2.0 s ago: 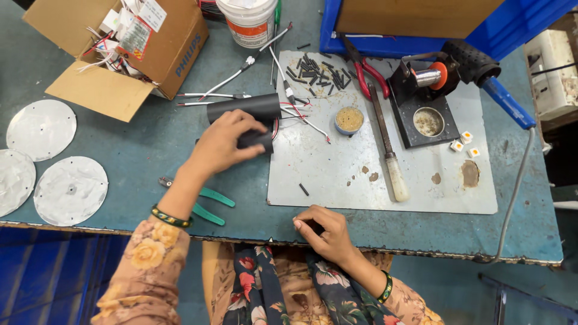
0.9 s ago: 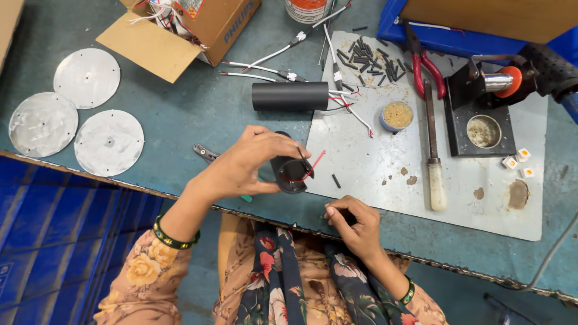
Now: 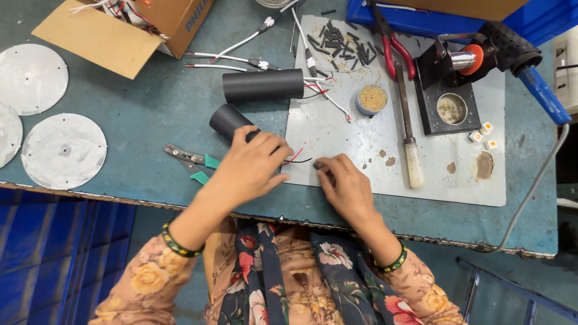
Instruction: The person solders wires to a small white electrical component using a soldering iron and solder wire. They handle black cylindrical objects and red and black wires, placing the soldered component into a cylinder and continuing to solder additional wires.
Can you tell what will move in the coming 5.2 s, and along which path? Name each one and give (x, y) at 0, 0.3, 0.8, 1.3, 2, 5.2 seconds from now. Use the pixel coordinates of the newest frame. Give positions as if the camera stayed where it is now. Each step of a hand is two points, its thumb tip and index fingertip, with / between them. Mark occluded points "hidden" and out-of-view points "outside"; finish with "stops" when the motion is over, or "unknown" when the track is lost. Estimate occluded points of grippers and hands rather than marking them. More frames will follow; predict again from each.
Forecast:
black cylinder with red and black wires: (244, 134) (238, 130) (242, 131) (240, 131) (242, 132) (310, 128)
small black heat-shrink sleeve: (318, 166) (333, 167) (327, 162) (324, 162) (319, 165) hidden
left hand: (286, 177)/(289, 153) (291, 160)/(291, 153) (296, 167)/(296, 163) (293, 167)/(295, 164) (292, 170)/(295, 166) (264, 169)/(245, 134)
right hand: (322, 172)/(319, 161) (334, 171)/(330, 164) (332, 164)/(333, 158) (329, 163)/(329, 158) (322, 167)/(324, 164) (522, 93)/(525, 86)

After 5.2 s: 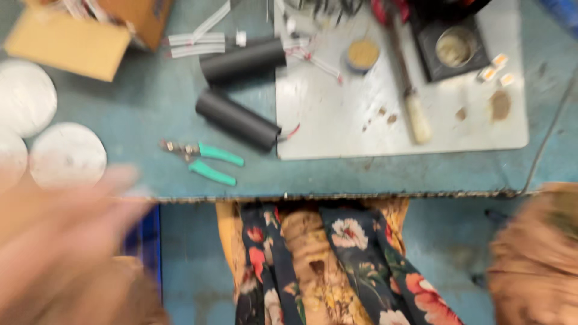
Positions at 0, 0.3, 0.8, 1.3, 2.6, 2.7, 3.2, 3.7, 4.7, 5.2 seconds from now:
black cylinder with red and black wires: (238, 120) (202, 137) (204, 146) (195, 137) (196, 132) stops
small black heat-shrink sleeve: hidden hidden hidden (296, 126) (286, 132) (284, 132) (283, 133) stops
left hand: (193, 178)/(156, 144) (276, 147)/(272, 137) (275, 153)/(272, 149) (266, 148)/(266, 140) (268, 144)/(267, 137) stops
right hand: (484, 28)/(486, 19) (321, 23)/(322, 14) (298, 27)/(293, 16) (305, 120)/(302, 113) (292, 134)/(292, 127) (290, 135)/(291, 127) (290, 136)/(289, 129) (291, 138)/(289, 128) (287, 140)/(286, 134) (288, 138)/(287, 133)

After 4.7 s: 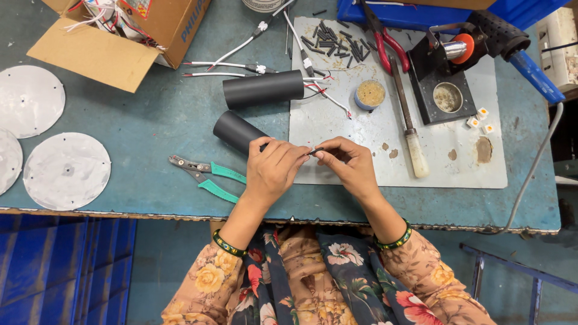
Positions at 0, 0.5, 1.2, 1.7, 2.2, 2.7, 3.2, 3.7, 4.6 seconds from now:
left hand: (306, 155)/(306, 148) (306, 156)/(306, 147) (308, 156)/(306, 150) (300, 164)/(302, 154) (307, 168)/(312, 164) (314, 170)/(314, 162) (308, 165)/(308, 159) (310, 167)/(311, 161) (315, 168)/(311, 167)
right hand: (319, 154)/(318, 150) (321, 153)/(319, 148) (320, 155)/(318, 147) (329, 152)/(329, 149) (331, 166)/(331, 162) (332, 165)/(331, 162) (351, 143)/(350, 141) outside outside

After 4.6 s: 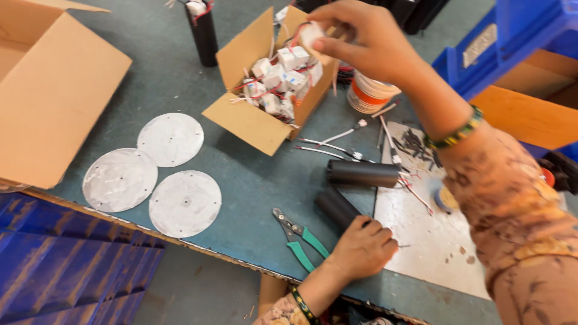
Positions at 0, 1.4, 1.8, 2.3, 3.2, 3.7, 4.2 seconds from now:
small white electrical component with wires: (312, 36) hidden hidden hidden (460, 286) hidden hidden
left hand: (393, 253)/(388, 251) (414, 264)/(419, 250) (414, 260)/(419, 254) (410, 249)/(414, 244) (420, 257)/(421, 254) (392, 267)/(394, 263) (383, 273)/(383, 267)
right hand: (316, 48)/(312, 20) (425, 254)/(427, 247) (431, 262)/(431, 255) (441, 263)/(443, 259) (443, 266)/(444, 261) (475, 226)/(477, 223) (459, 192)/(457, 192)

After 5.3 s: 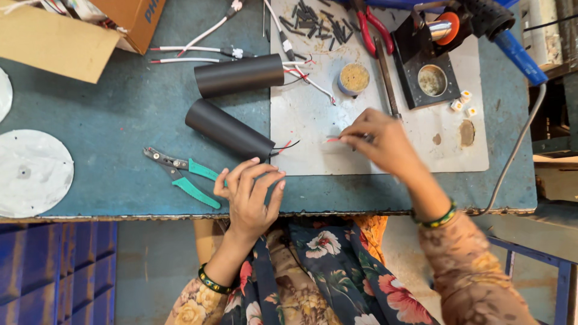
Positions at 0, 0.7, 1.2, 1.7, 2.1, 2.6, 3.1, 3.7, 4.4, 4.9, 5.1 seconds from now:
left hand: (282, 180)/(279, 175) (291, 159)/(287, 156) (291, 160)/(293, 160) (311, 158)/(311, 155) (322, 152)/(323, 151) (322, 144)/(321, 145) (321, 146)/(322, 143) (309, 196)/(309, 193) (286, 190)/(285, 187) stops
right hand: (346, 139)/(345, 131) (341, 158)/(343, 146) (355, 165)/(357, 157) (343, 166)/(348, 146) (344, 168)/(350, 150) (347, 173)/(349, 157) (349, 174)/(350, 156) (340, 160)/(337, 153) (329, 166)/(323, 159) (328, 164)/(326, 157) (334, 162)/(330, 156)

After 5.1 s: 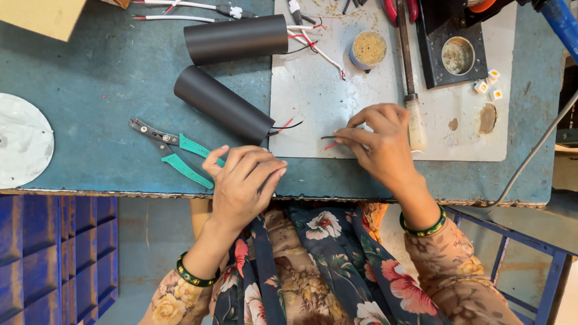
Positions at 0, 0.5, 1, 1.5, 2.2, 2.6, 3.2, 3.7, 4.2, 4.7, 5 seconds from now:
blue-handled soldering iron: (562, 25) (562, 25) (576, 28) outside (576, 153) (577, 157) outside (577, 154) (476, 128) (472, 128) (465, 124)
left hand: (284, 171)/(283, 167) (299, 174)/(298, 172) (288, 133)/(285, 130) (294, 101)/(288, 98) outside outside (393, 13)/(391, 6) (357, 79)/(354, 81) (294, 141)/(284, 131) (293, 126)/(293, 121) (292, 122)/(298, 118)
right hand: (342, 143)/(338, 136) (395, 126)/(397, 124) (574, 25)/outside outside/(576, 56) outside/(571, 148) outside/(566, 154) outside outside/(567, 150) (488, 126)/(471, 122) (486, 126)/(470, 123) (481, 121)/(465, 120)

